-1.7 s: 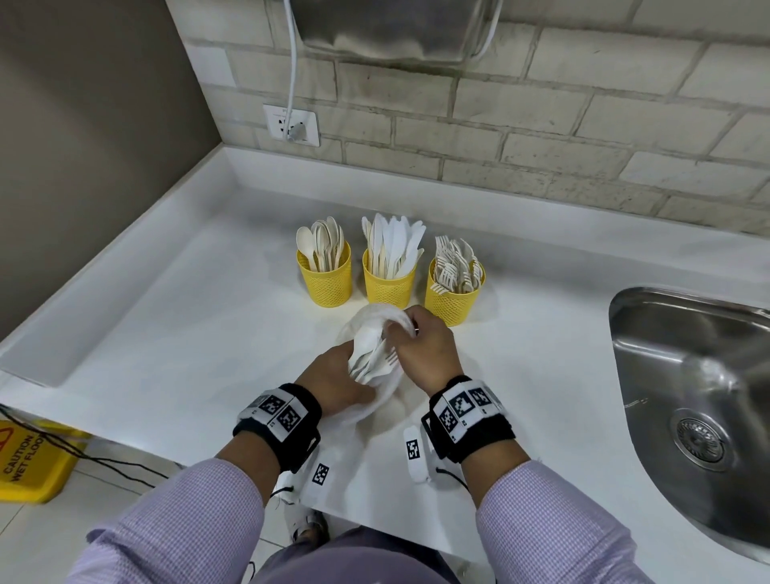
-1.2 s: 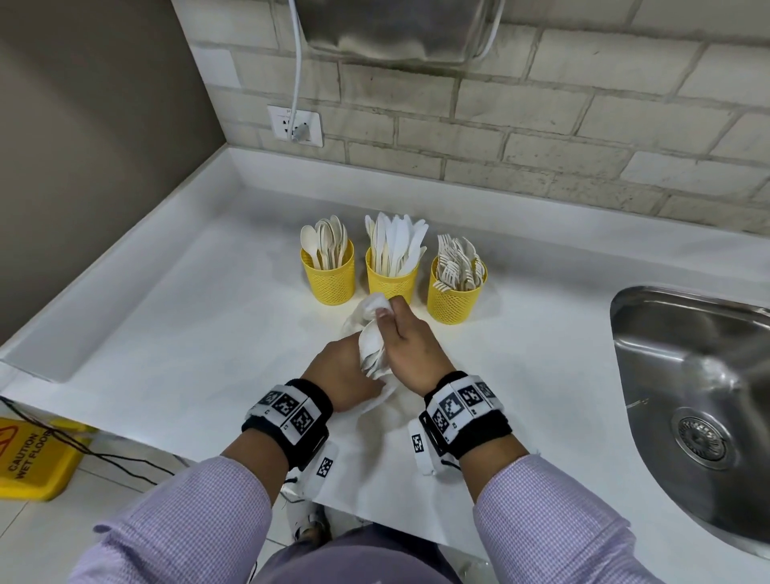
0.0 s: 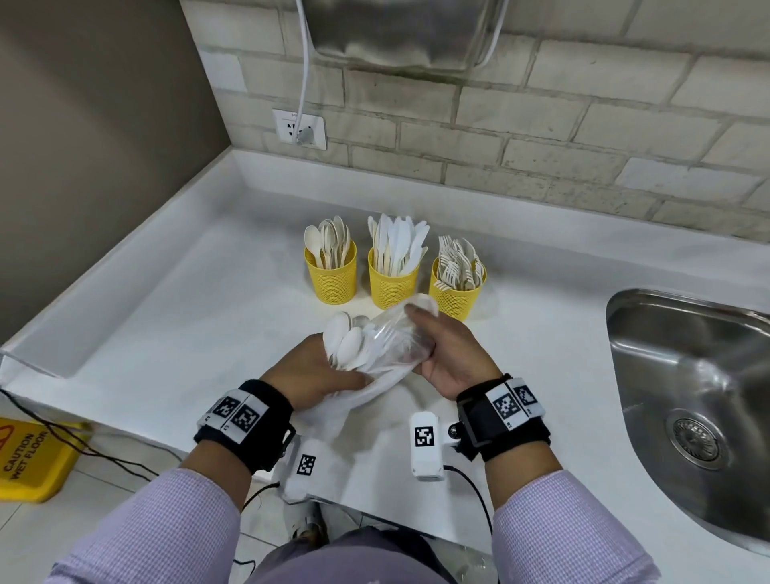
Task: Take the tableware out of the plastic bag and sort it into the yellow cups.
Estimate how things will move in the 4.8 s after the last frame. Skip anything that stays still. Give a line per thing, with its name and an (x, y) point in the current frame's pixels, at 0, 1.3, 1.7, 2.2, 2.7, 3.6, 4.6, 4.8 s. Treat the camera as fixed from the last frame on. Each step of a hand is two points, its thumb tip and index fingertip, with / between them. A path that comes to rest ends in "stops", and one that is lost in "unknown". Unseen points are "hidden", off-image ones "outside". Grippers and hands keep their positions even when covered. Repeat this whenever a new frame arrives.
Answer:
clear plastic bag: (383, 358) (375, 401) stops
bunch of mixed white plastic cutlery: (349, 347) (312, 297) (360, 269) (375, 269) (371, 259) (389, 264) (354, 254) (325, 241)
left hand: (368, 382)/(361, 362) (341, 277)/(337, 280) (388, 271)/(378, 246) (416, 298)/(402, 278) (400, 278)/(395, 268) (418, 294)/(407, 268) (359, 278)/(357, 248) (347, 270)/(344, 254)
right hand: (399, 308)/(392, 312) (401, 335)/(428, 312) (329, 338)/(349, 272) (362, 336)/(361, 329) (350, 341)/(357, 338) (398, 279)/(374, 264) (403, 234)/(386, 227) (394, 216)/(379, 199)

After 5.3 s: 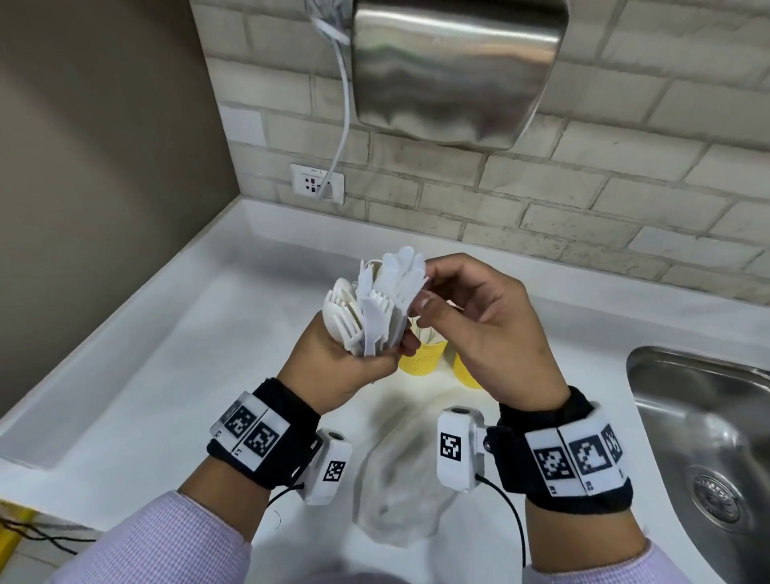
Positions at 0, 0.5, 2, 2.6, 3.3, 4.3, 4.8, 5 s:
bunch of mixed white plastic cutlery: (371, 311) (366, 306) (374, 313) (382, 312) (388, 311) (384, 314) stops
bunch of white plastic knives: hidden hidden (455, 281) (471, 277) (461, 280) (496, 273) (485, 268) (487, 270)
left hand: (391, 352)/(404, 339) (394, 342)/(396, 330) (405, 350)/(398, 342) (413, 352)/(413, 346) (417, 347)/(413, 348) (410, 354)/(411, 345) (406, 345)/(406, 344) (412, 339)/(403, 343)
right hand: (417, 297)/(415, 285) (414, 279)/(420, 274) (418, 274)/(419, 281) (430, 264)/(434, 270) (451, 248)/(442, 253) (512, 242)/(496, 215) (456, 249)/(452, 253) (458, 248)/(456, 251)

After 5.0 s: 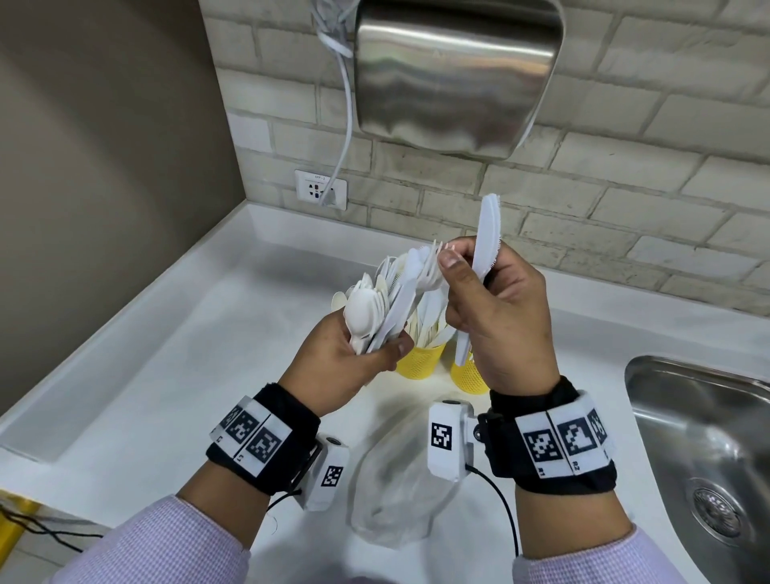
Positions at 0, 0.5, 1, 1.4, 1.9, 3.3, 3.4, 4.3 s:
bunch of mixed white plastic cutlery: (378, 311) (372, 298) (373, 300) (376, 307) (372, 307) (379, 311) (378, 314) (343, 334)
bunch of white plastic knives: (479, 275) (445, 297) (457, 293) (486, 290) (496, 296) (453, 281) (474, 273) (510, 288)
left hand: (406, 341)/(397, 346) (390, 320)/(386, 296) (388, 329)/(381, 298) (394, 333)/(386, 313) (384, 337)/(388, 326) (388, 332)/(382, 311) (390, 335)/(381, 316) (374, 354)/(386, 348)
right hand: (450, 254)/(449, 256) (399, 284)/(411, 292) (429, 282)/(433, 303) (490, 259)/(484, 265) (526, 244)/(503, 255) (418, 260)/(417, 279) (450, 241)/(447, 262) (493, 239)/(480, 283)

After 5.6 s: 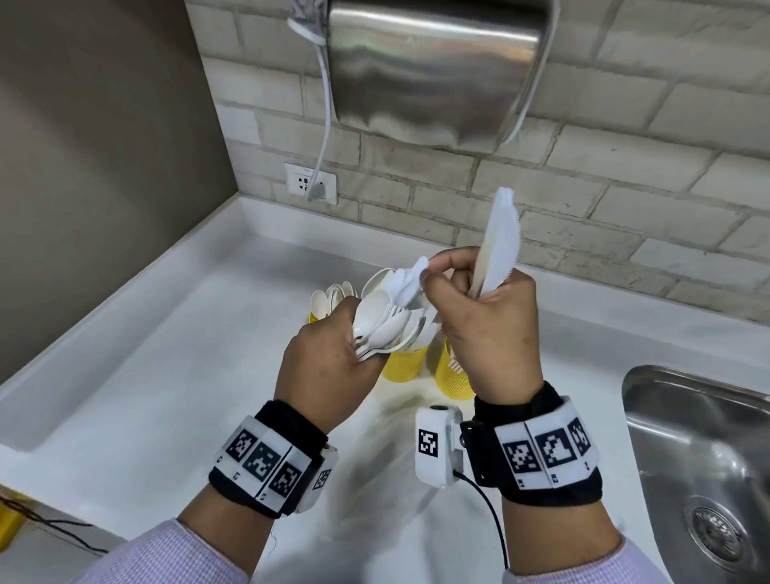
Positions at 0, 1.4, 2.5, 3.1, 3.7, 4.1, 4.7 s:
bunch of mixed white plastic cutlery: (385, 323) (429, 333) (406, 324) (417, 330) (427, 341) (433, 348) (436, 352)
bunch of white plastic knives: (487, 277) (575, 289) (617, 289) (530, 279) (526, 287) (572, 271) (590, 277)
left hand: (387, 344)/(371, 321) (427, 351)/(415, 335) (429, 349)/(435, 345) (425, 363)/(446, 361) (432, 381)/(454, 386) (433, 388)/(456, 398) (432, 391)/(454, 403)
right hand: (426, 270)/(429, 275) (553, 256)/(511, 273) (618, 247)/(577, 296) (482, 265)/(480, 258) (481, 278)/(489, 294) (537, 249)/(530, 256) (569, 253)/(539, 266)

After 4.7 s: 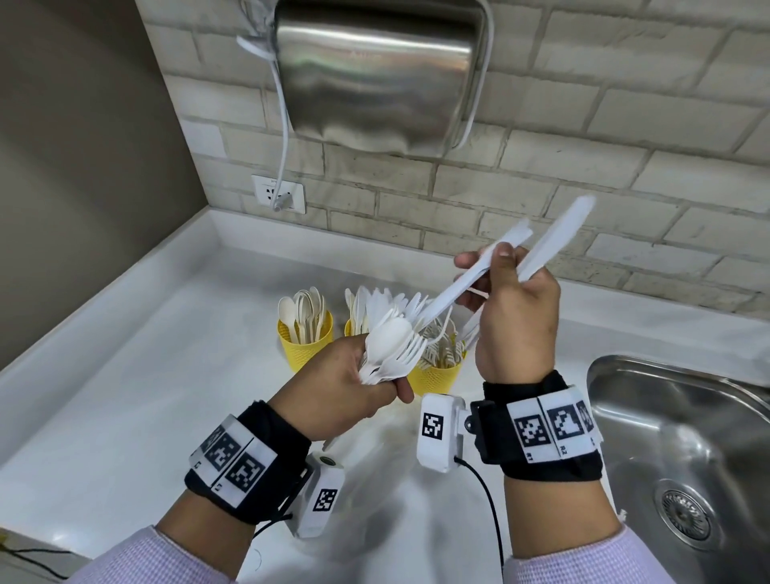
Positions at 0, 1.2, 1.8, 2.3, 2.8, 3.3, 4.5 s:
bunch of mixed white plastic cutlery: (389, 347) (369, 329) (382, 330) (388, 333) (389, 338) (393, 342) (388, 331)
bunch of white plastic knives: (525, 267) (486, 306) (465, 280) (456, 282) (474, 279) (493, 271) (472, 284)
left hand: (387, 384)/(406, 395) (397, 363)/(415, 351) (394, 366)/(410, 353) (386, 364)/(407, 355) (383, 370)/(407, 366) (387, 375)/(409, 374) (376, 351)/(380, 333)
right hand: (506, 246)/(479, 259) (442, 277)/(439, 333) (430, 273)/(425, 283) (433, 286)/(440, 296) (434, 275)/(446, 292) (460, 257)/(450, 278) (436, 285)/(432, 295)

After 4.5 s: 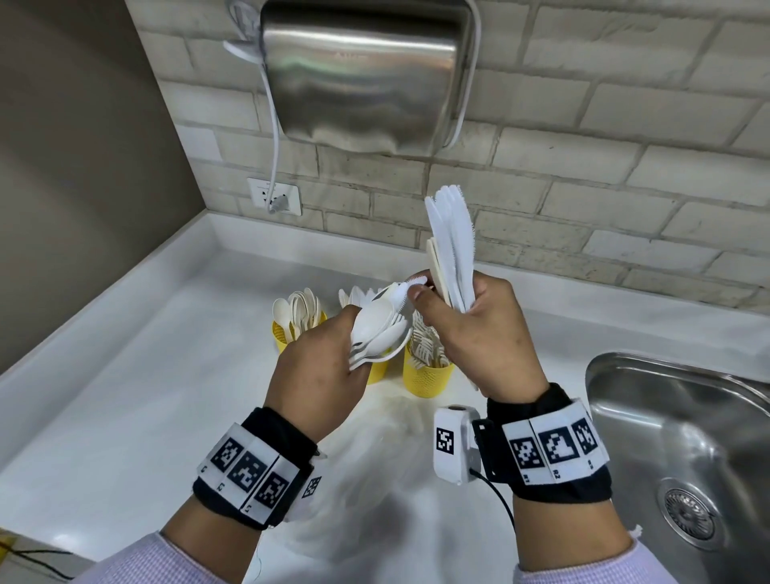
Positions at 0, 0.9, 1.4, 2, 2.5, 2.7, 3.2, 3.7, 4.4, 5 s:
bunch of mixed white plastic cutlery: (377, 331) (378, 332) (381, 333) (349, 317) (343, 328) (347, 327) (345, 326) (353, 316) (316, 311) (289, 306)
bunch of white plastic knives: (457, 283) (503, 264) (519, 278) (617, 284) (497, 272) (453, 283) (461, 288) (452, 274) (420, 267) (391, 259)
left hand: (365, 352)/(368, 333) (348, 362)/(359, 324) (351, 364)/(362, 324) (372, 333)/(380, 339) (385, 353)/(399, 341) (384, 350)/(395, 331) (383, 353)/(395, 339) (349, 345)/(342, 326) (294, 342)/(278, 322) (265, 337)/(254, 312)
right hand: (422, 285)/(417, 294) (457, 262)/(455, 260) (482, 256)/(470, 272) (621, 242)/(598, 246) (431, 249)/(436, 276) (394, 270)/(401, 308) (408, 270)/(403, 309) (394, 276)/(394, 278) (379, 264)/(366, 264) (352, 253)/(355, 260)

